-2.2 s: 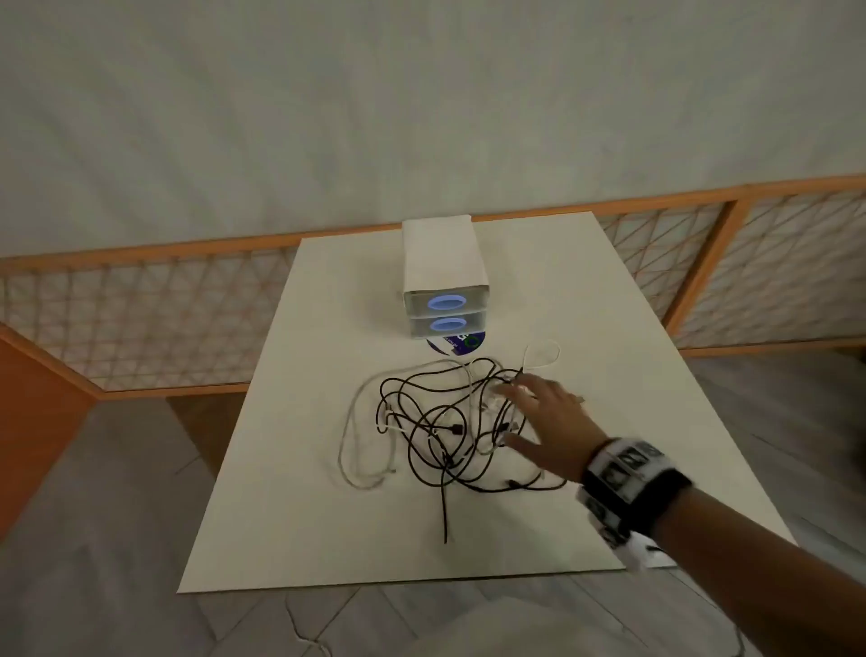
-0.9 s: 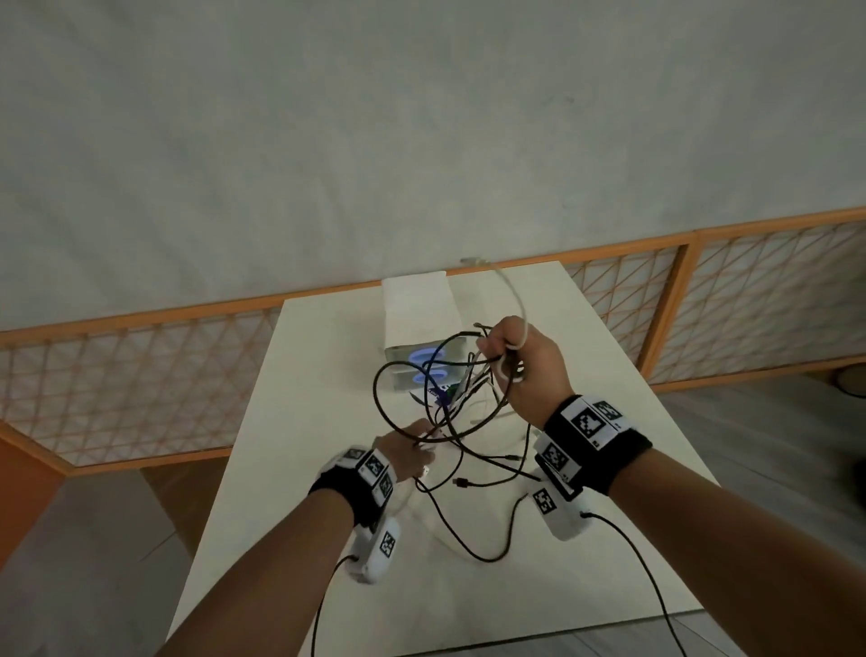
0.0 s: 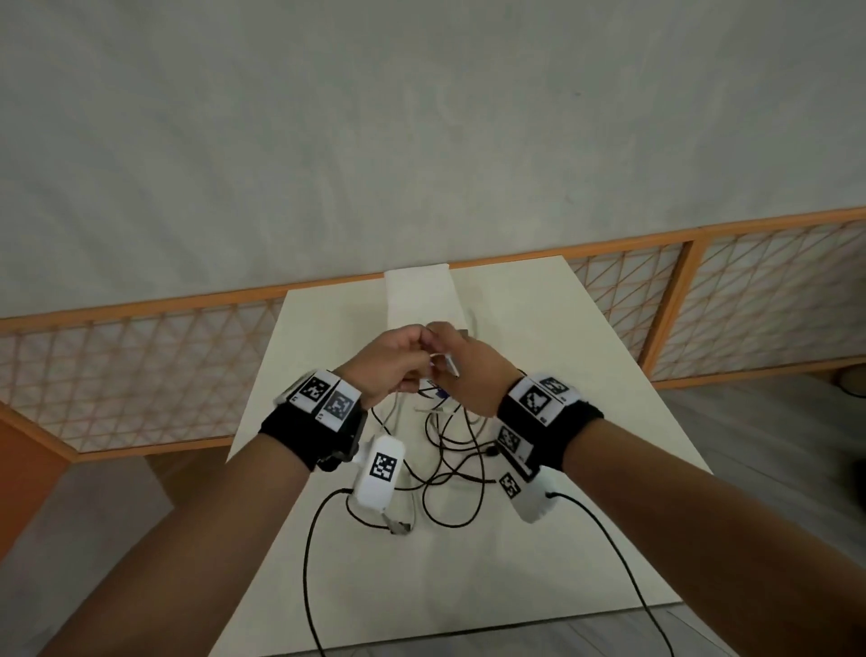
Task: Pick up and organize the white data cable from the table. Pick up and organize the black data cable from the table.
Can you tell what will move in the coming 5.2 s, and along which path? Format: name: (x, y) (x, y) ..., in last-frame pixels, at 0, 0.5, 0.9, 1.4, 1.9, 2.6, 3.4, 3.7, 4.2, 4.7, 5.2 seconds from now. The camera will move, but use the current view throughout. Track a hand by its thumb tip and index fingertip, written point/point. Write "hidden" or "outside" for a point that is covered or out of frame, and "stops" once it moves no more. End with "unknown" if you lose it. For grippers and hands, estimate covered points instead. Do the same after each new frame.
bunch of black and white data cables: (449, 440) (451, 434) (449, 446) (457, 453) (443, 454) (442, 458) (473, 449) (483, 450) (476, 426) (476, 410) (480, 403)
left hand: (423, 368)/(439, 351) (359, 391)/(360, 422) (342, 415)/(345, 421) (347, 490)/(336, 493) (391, 445)/(381, 443) (389, 405)/(382, 408) (410, 354)/(417, 377) (428, 355)/(436, 391) (468, 371)/(465, 382) (429, 240)/(441, 267) (480, 381)/(482, 394)
right hand: (430, 366)/(423, 334) (553, 311)/(531, 327) (478, 464)/(479, 404) (486, 495)/(472, 451) (445, 437)/(434, 413) (427, 413)/(425, 427) (454, 351)/(450, 368) (457, 344)/(452, 348) (465, 303)/(458, 349) (481, 440)/(479, 412) (481, 305)/(469, 315)

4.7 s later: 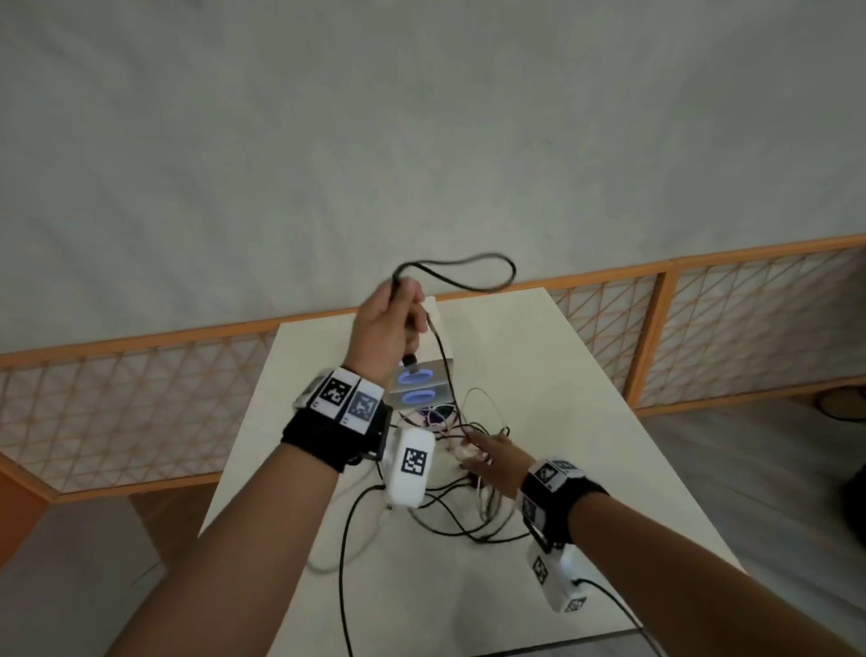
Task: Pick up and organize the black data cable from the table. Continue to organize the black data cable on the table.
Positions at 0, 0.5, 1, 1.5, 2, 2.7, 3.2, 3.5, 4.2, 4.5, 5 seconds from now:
bunch of black and white data cables: (457, 433) (461, 427) (469, 453) (462, 459) (452, 444) (451, 456) (456, 439) (463, 437) (413, 437) (422, 450) (447, 460)
left hand: (408, 276)/(420, 300) (461, 406)/(463, 419) (433, 396)/(434, 395) (427, 382)/(434, 399) (367, 320)/(365, 344) (355, 348)/(361, 356) (321, 358)/(331, 367) (327, 332)/(333, 339) (343, 375)/(356, 378) (387, 375)/(402, 382) (361, 315)/(371, 326)
right hand: (465, 464)/(463, 438) (459, 334)/(448, 343) (564, 347)/(550, 346) (468, 352)/(472, 341) (516, 354)/(566, 354) (468, 375)/(449, 345) (397, 539)/(355, 472) (402, 544)/(345, 511) (409, 357)/(405, 362) (384, 410)/(408, 398) (438, 421)/(433, 429)

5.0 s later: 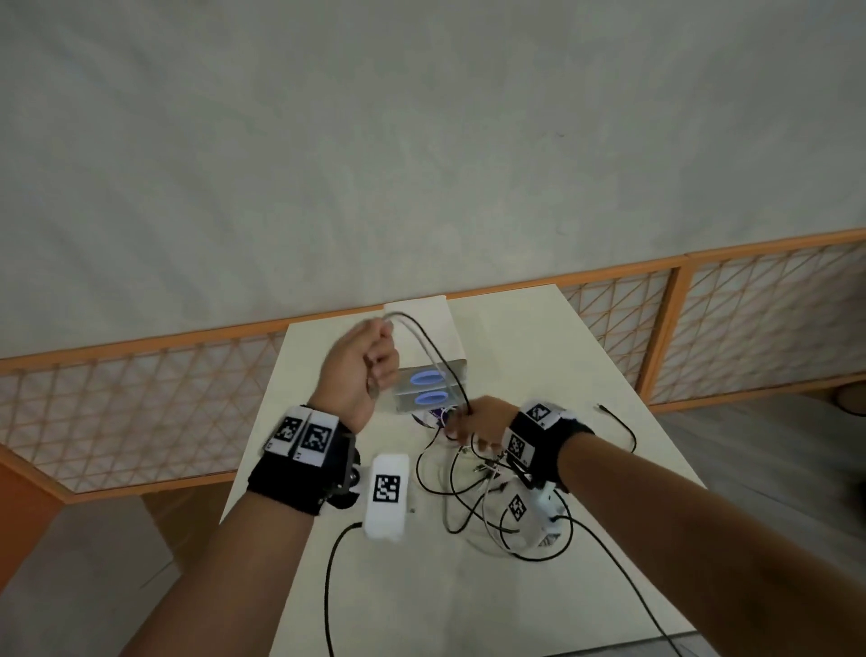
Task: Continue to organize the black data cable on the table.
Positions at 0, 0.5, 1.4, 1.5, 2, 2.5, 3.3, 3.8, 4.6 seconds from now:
bunch of black and white data cables: (467, 467) (480, 434) (506, 449) (505, 453) (470, 455) (482, 470) (491, 414) (468, 332) (473, 318)
left hand: (377, 320)/(388, 331) (367, 359)/(377, 367) (388, 377)/(393, 385) (390, 386)/(395, 394) (441, 404)/(444, 410) (451, 390)/(455, 404) (377, 321)/(375, 354) (454, 328)/(450, 356) (384, 304)/(375, 305)
right hand: (455, 426)/(450, 433) (480, 182)/(495, 207) (494, 547)/(494, 540) (488, 532)/(486, 528) (478, 365)/(477, 376) (432, 394)/(426, 393) (504, 215)/(528, 227) (472, 255)/(487, 253) (669, 246)/(675, 300)

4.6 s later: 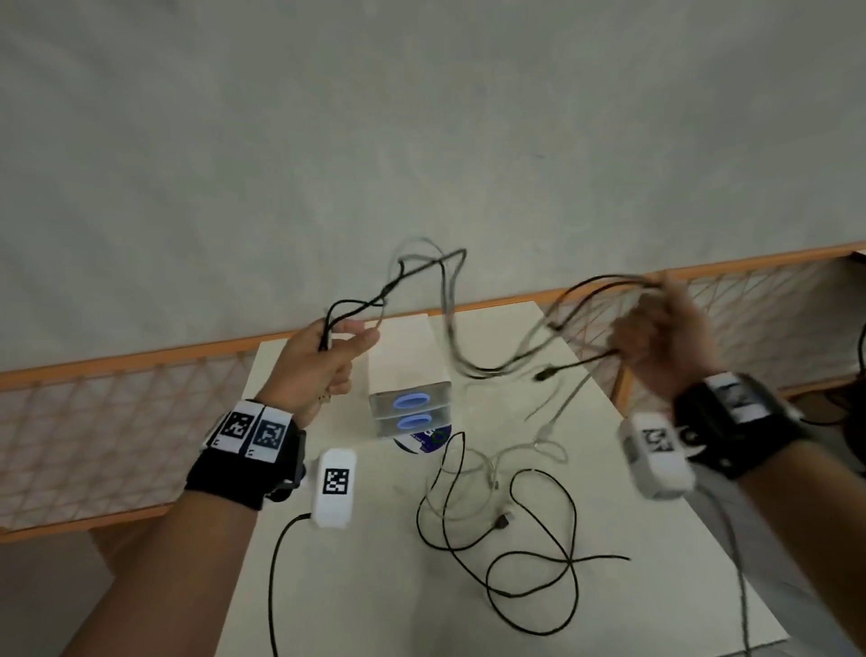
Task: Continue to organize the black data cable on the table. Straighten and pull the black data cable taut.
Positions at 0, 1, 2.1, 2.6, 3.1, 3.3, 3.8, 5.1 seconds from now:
bunch of black and white data cables: (467, 345) (407, 493) (455, 372) (468, 347) (483, 357) (468, 404) (481, 405) (510, 398)
left hand: (372, 331)/(361, 332) (354, 359)/(331, 386) (336, 332)/(320, 365) (348, 321)/(336, 355) (330, 325)/(321, 365) (385, 361)/(376, 379) (451, 372)/(437, 390) (405, 371)/(406, 393)
right hand: (664, 273)/(671, 328) (446, 492)/(469, 526) (548, 366)/(554, 372) (574, 273)/(582, 291) (857, 218)/(841, 231) (778, 325)/(757, 329) (453, 374)/(471, 374) (617, 442)/(633, 456)

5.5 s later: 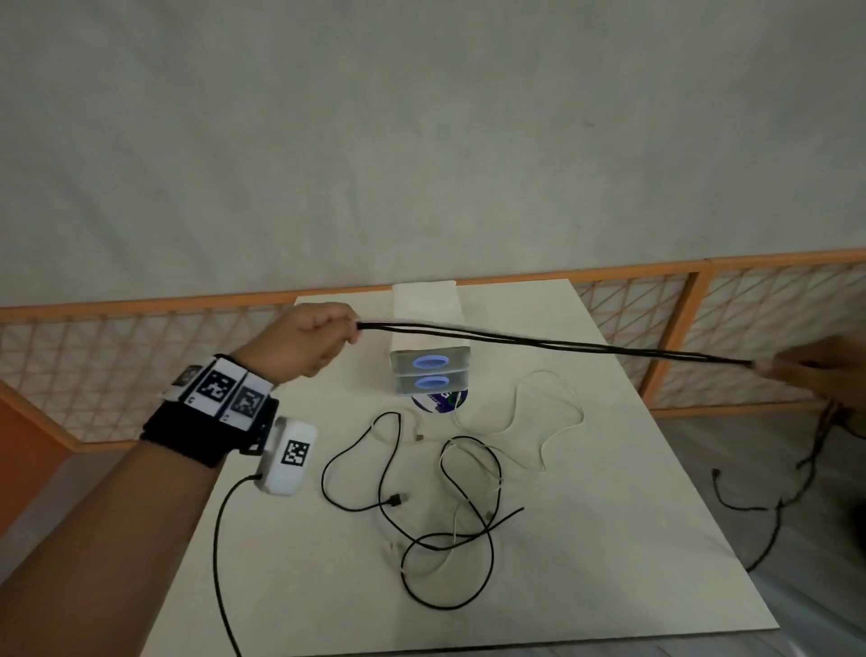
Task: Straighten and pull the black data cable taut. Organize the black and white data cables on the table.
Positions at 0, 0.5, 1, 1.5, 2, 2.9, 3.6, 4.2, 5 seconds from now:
bunch of black and white data cables: (541, 343) (520, 334) (495, 360) (483, 383) (483, 374) (457, 376) (497, 348) (482, 364) (494, 355)
left hand: (352, 326)/(353, 345) (393, 328)/(393, 349) (417, 330)/(421, 346) (386, 343)/(392, 358) (411, 338)/(417, 353) (431, 317)/(424, 351) (425, 299)/(408, 324) (390, 305)/(382, 328) (419, 273)/(413, 299)

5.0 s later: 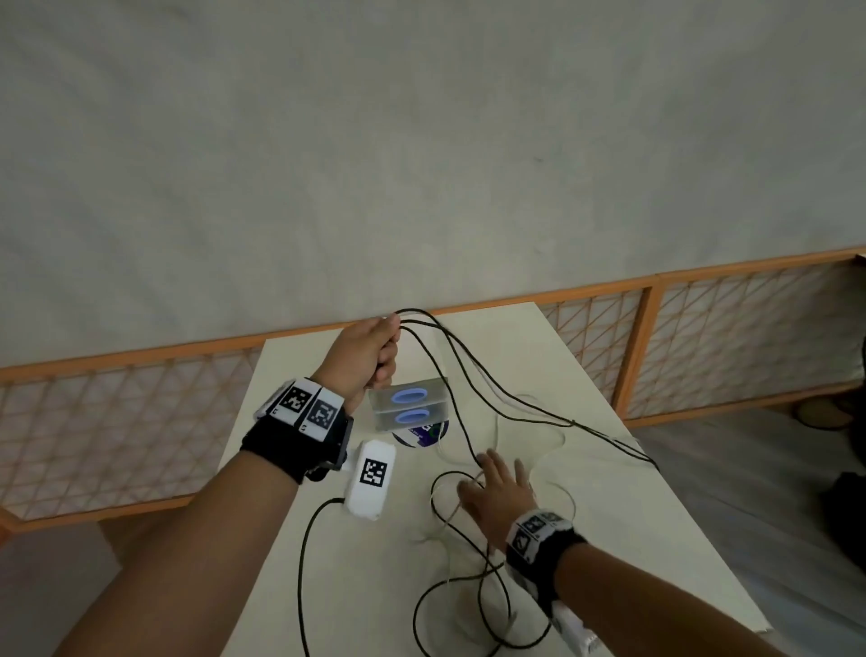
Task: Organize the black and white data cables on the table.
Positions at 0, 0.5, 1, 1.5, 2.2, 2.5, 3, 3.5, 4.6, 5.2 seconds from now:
bunch of black and white data cables: (474, 386) (448, 412) (468, 382) (463, 396) (451, 410) (446, 413) (460, 409) (462, 386) (451, 398) (464, 402)
left hand: (393, 312)/(390, 338) (390, 352)/(386, 377) (396, 294)/(396, 320) (390, 321)/(392, 345) (384, 367)/(393, 370) (402, 376)/(412, 376) (410, 352)/(425, 397) (388, 316)/(394, 350) (383, 323)/(383, 353) (392, 343)/(390, 370)
right hand: (469, 508)/(463, 493) (484, 306)/(484, 324) (512, 578)/(519, 570) (515, 464)/(519, 460) (520, 441)/(511, 438) (467, 415)/(448, 415) (480, 365)/(467, 359) (492, 483)/(487, 495) (479, 540)/(475, 534) (513, 577)/(516, 564)

